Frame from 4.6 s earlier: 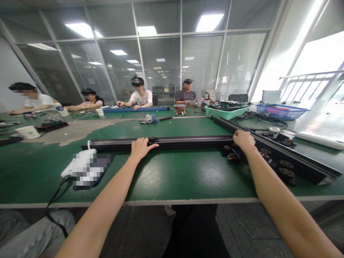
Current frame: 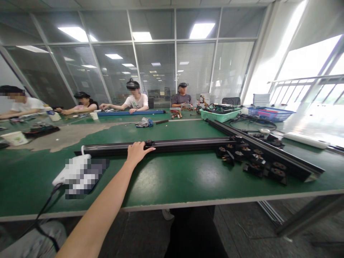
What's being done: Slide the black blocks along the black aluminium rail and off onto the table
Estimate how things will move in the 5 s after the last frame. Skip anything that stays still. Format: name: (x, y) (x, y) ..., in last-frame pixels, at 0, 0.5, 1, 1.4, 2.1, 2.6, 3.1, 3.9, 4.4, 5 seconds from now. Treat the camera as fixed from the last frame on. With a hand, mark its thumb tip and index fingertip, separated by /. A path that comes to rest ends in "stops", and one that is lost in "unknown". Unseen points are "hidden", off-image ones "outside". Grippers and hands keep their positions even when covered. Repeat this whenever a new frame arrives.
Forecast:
left hand: (155, 148)/(145, 148) (155, 149)/(145, 148) (149, 147)/(145, 146) (143, 148)/(145, 146) stops

